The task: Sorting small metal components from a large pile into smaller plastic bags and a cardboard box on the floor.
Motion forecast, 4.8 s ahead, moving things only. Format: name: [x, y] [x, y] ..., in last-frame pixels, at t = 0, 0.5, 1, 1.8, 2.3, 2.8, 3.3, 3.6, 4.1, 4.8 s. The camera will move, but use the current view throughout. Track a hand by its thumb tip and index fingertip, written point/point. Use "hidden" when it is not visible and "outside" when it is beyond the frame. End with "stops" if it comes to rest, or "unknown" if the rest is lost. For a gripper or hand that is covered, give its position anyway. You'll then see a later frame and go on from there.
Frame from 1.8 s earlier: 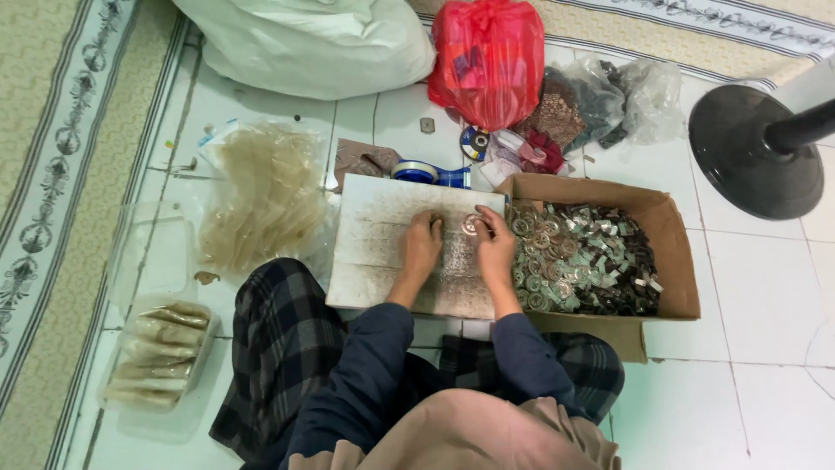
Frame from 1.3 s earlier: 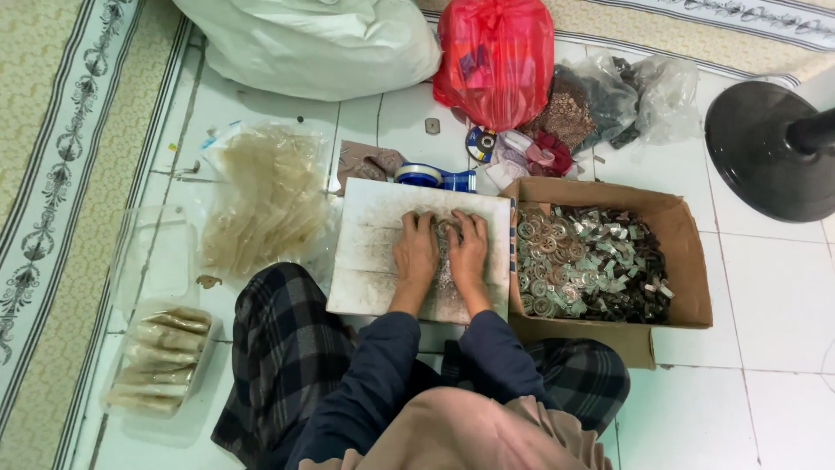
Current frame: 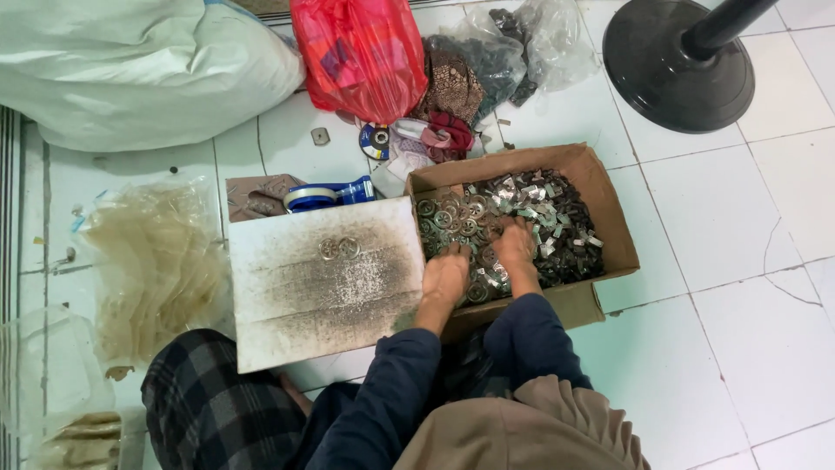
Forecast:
round metal ring buckle: hidden hidden hidden hidden hidden hidden [482, 247] [453, 245] [323, 274] [327, 269]
round metal ring buckle: hidden hidden hidden [493, 226] [485, 228] [484, 231] [497, 244] [482, 246] [345, 268] [346, 266]
left hand: [461, 265]/[463, 254] [461, 261]/[465, 243] [466, 259]/[469, 246] [471, 255]/[471, 244] [471, 253]/[471, 245] [471, 252]/[473, 244] [473, 256]/[480, 237] [452, 249]/[451, 238] [323, 280]/[317, 270] [460, 246]/[466, 226]
right hand: [491, 234]/[501, 224] [483, 240]/[474, 243] [476, 212]/[476, 195] [492, 227]/[490, 206] [480, 233]/[481, 217] [480, 238]/[483, 224] [495, 247]/[502, 232] [484, 247]/[487, 235] [347, 269]/[337, 255] [466, 224]/[461, 213]

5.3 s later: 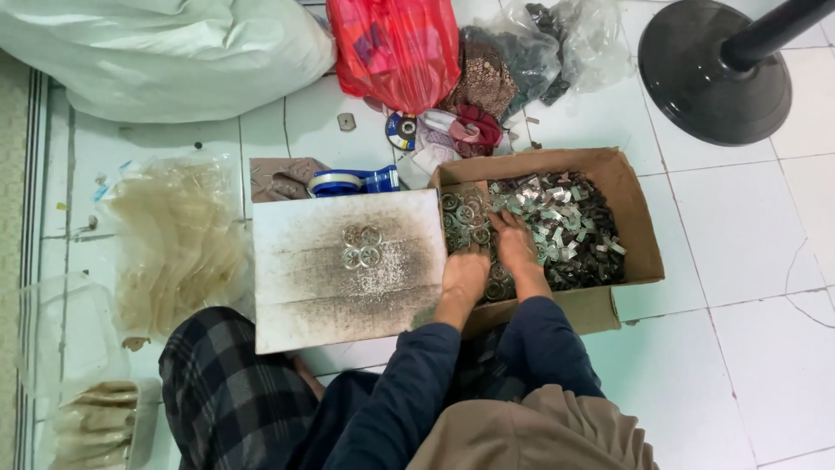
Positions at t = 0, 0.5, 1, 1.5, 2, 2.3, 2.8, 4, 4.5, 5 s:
round metal ring buckle: hidden hidden hidden [479, 242] [355, 268] [353, 266] [360, 271] stops
round metal ring buckle: hidden [496, 242] [512, 244] [497, 241] [375, 268] [375, 266] [382, 269] stops
round metal ring buckle: hidden hidden hidden hidden hidden hidden hidden hidden [477, 240] [363, 286]
copper-tinted metal ring buckle: hidden hidden hidden hidden hidden hidden hidden [509, 233] [495, 242] [392, 285]
left hand: [474, 265]/[476, 272] [474, 250]/[474, 228] [488, 247]/[483, 239] [472, 245]/[471, 235] [346, 277]/[344, 270] [347, 274]/[339, 258] [497, 247]/[504, 237] [493, 236]/[492, 236] [476, 239]/[478, 235] [354, 296]/[353, 294]
right hand: [495, 234]/[488, 215] [501, 247]/[508, 225] [508, 241]/[513, 223] [503, 243]/[501, 228] [367, 276]/[364, 261] [370, 270]/[370, 256] [512, 225]/[509, 214] [512, 230]/[513, 221] [495, 237]/[495, 230] [389, 284]/[386, 276]

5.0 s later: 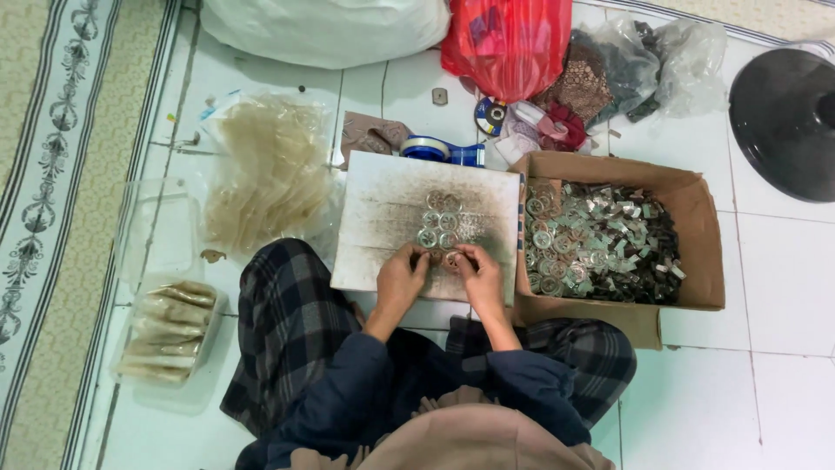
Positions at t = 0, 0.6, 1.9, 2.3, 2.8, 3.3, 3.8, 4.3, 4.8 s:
round metal ring buckle: hidden hidden hidden hidden hidden hidden hidden [579, 240] [442, 266]
round metal ring buckle: hidden hidden hidden hidden hidden hidden hidden [594, 240] [460, 268]
left hand: [427, 258]/[424, 257] [418, 250]/[418, 237] [439, 239]/[425, 245] [490, 237]/[478, 237] [548, 253]/[552, 230] [544, 248]/[547, 236] [547, 243]/[547, 240] [572, 247]/[580, 243] [446, 267]/[453, 257]
right hand: [458, 257]/[456, 248] [459, 246]/[457, 237] [460, 238]/[450, 249] [531, 235]/[512, 242] [572, 258]/[571, 243] [558, 259]/[562, 242] [561, 255]/[565, 248] [587, 239]/[590, 233] [467, 268]/[471, 259]

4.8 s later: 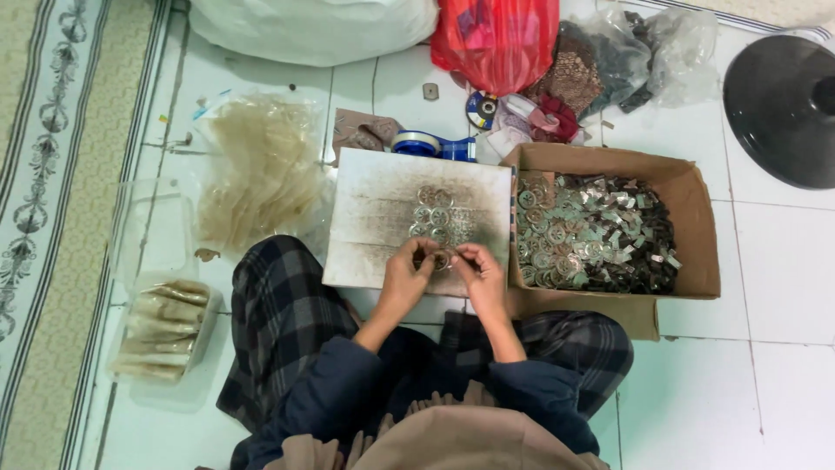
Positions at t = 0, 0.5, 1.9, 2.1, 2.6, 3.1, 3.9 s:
round metal ring buckle: [425, 257] [426, 266] hidden hidden hidden hidden [424, 277]
round metal ring buckle: [444, 258] [440, 268] hidden hidden hidden hidden [435, 285]
small clear plastic bag: hidden hidden hidden hidden [240, 220] [233, 206] [436, 212]
left hand: [431, 259]/[437, 248] [414, 260]/[418, 250] [337, 223]/[338, 215] [282, 222]/[275, 208] [243, 247]/[233, 248] [219, 253]/[220, 246] [362, 256]/[369, 250]
right hand: [452, 260]/[457, 251] [440, 265]/[443, 253] [387, 226]/[385, 206] [327, 219]/[316, 203] [266, 221]/[249, 215] [263, 180]/[247, 174] [480, 216]/[475, 218]

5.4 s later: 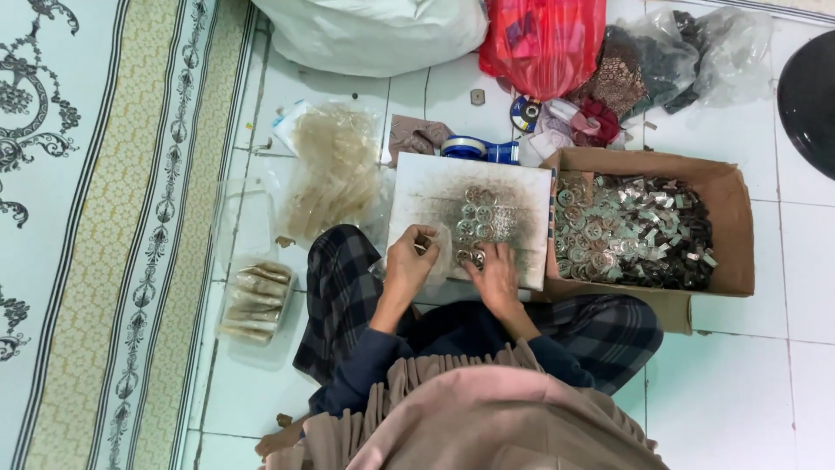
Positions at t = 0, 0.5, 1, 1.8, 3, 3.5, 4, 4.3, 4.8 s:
small clear plastic bag: [431, 255] [457, 255] [450, 245] [462, 236] [442, 227] [462, 221] [463, 219] [451, 224] [463, 227]
left hand: [433, 247]/[432, 237] [448, 245]/[449, 234] [424, 246]/[426, 225] [442, 228]/[448, 206] [424, 220]/[428, 196] [438, 217]/[441, 193] [434, 207]/[437, 184] [425, 213]/[427, 184] [442, 213]/[445, 188]
right hand: [463, 264]/[479, 249] [482, 245]/[491, 234] [482, 238]/[480, 225] [499, 225]/[505, 214] [488, 206]/[471, 195] [506, 207]/[515, 196] [496, 197]/[497, 186] [478, 233]/[487, 213] [509, 201]/[518, 186]

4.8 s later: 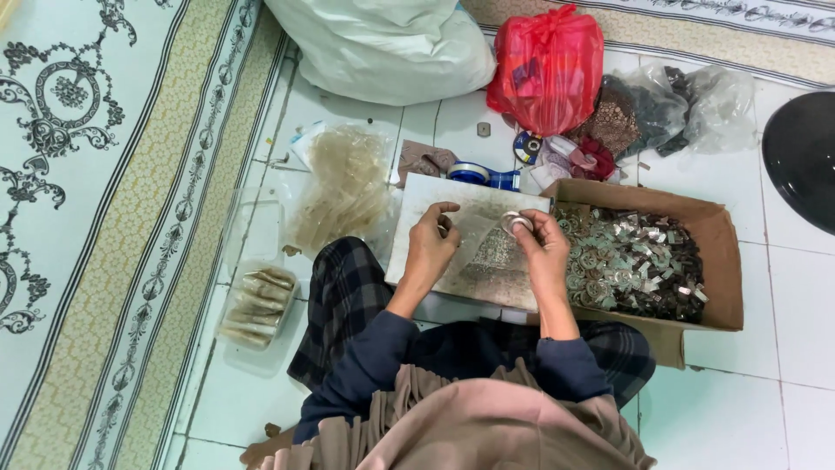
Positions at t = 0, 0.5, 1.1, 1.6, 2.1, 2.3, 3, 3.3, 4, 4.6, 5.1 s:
small clear plastic bag: [470, 245] [461, 242] [462, 250] [461, 259] [464, 249] [465, 243] [473, 237] [495, 219] [490, 224] [502, 215] [504, 217]
left hand: [450, 232]/[455, 209] [435, 232]/[438, 207] [442, 236]/[448, 215] [441, 252]/[464, 247] [443, 232]/[458, 215] [441, 230]/[454, 213] [439, 225]/[440, 201] [436, 249]/[436, 218] [462, 273]/[465, 259] [461, 272]/[472, 257] [466, 271]/[457, 265]
right hand: [513, 225]/[522, 212] [484, 233]/[485, 216] [484, 229]/[483, 231] [471, 247]/[480, 242] [474, 233]/[481, 219] [482, 230]/[478, 217] [494, 230]/[495, 229] [482, 222]/[483, 220] [510, 222]/[511, 223] [510, 220]/[514, 201] [496, 225]/[503, 223]

